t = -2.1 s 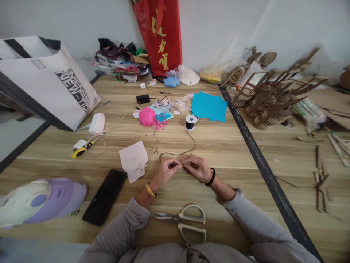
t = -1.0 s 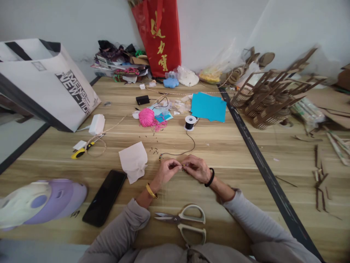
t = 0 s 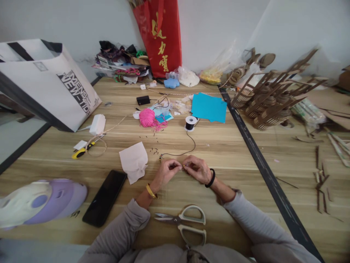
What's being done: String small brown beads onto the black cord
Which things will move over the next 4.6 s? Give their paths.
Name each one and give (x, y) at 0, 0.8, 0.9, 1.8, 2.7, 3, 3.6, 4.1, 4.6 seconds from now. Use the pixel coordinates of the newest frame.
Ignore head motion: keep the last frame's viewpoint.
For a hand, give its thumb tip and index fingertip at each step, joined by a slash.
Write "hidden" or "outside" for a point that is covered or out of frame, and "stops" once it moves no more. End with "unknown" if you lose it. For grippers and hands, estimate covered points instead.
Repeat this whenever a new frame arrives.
left hand: (182, 168)/(182, 169) (182, 168)/(183, 168) (182, 168)/(182, 167) (182, 170)/(182, 168) (180, 169)/(181, 170) (180, 169)/(182, 170) (176, 169)/(182, 156) (182, 169)/(183, 169) (181, 167)/(181, 169)

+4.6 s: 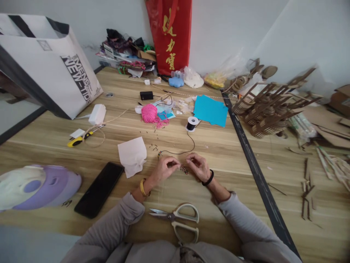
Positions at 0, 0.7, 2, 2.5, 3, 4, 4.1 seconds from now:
right hand: (186, 161)/(186, 161) (185, 167)/(186, 167) (186, 164)/(186, 164) stops

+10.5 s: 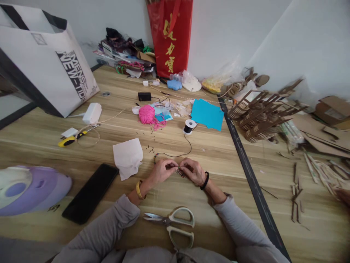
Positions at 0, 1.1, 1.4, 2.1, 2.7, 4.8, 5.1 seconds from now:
black cord: (168, 156) (172, 154) (173, 153) (172, 156) (167, 155) (174, 151) (171, 150)
clear jar of beads: hidden hidden hidden hidden hidden (263, 193) (232, 175)
left hand: (176, 169)/(178, 168) (164, 170)/(167, 171) (159, 170)/(163, 172) (176, 169)/(179, 167) (177, 169)/(177, 170) stops
right hand: (180, 167)/(180, 169) (181, 168)/(182, 170) (181, 168)/(182, 170) (181, 169)/(181, 170) (181, 168)/(181, 168) (244, 191)/(266, 190) (217, 179)/(233, 168)

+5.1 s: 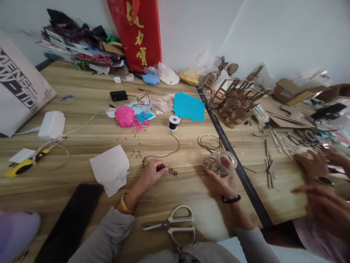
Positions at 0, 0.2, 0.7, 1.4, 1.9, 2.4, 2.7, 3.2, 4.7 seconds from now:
black cord: (158, 157) (158, 157) (158, 156) (161, 156) (160, 158) (167, 159) (168, 166) stops
clear jar of beads: (220, 164) (200, 155) (188, 152) (191, 152) (193, 156) (181, 151) (172, 154) (177, 153) (180, 152)
left hand: (169, 168)/(167, 171) (168, 168)/(167, 170) (167, 169)/(167, 171) (168, 168)/(167, 171) (163, 165)/(165, 166) (153, 160)/(157, 158) (156, 154)/(155, 149) (155, 152)/(160, 143) (170, 148)/(172, 146)
right hand: (208, 171)/(220, 157) (192, 166)/(201, 148) (181, 163)/(190, 146) (184, 164)/(192, 145) (191, 170)/(194, 147) (176, 166)/(182, 143) (166, 169)/(173, 143) (175, 165)/(179, 143) (187, 150)/(185, 140)

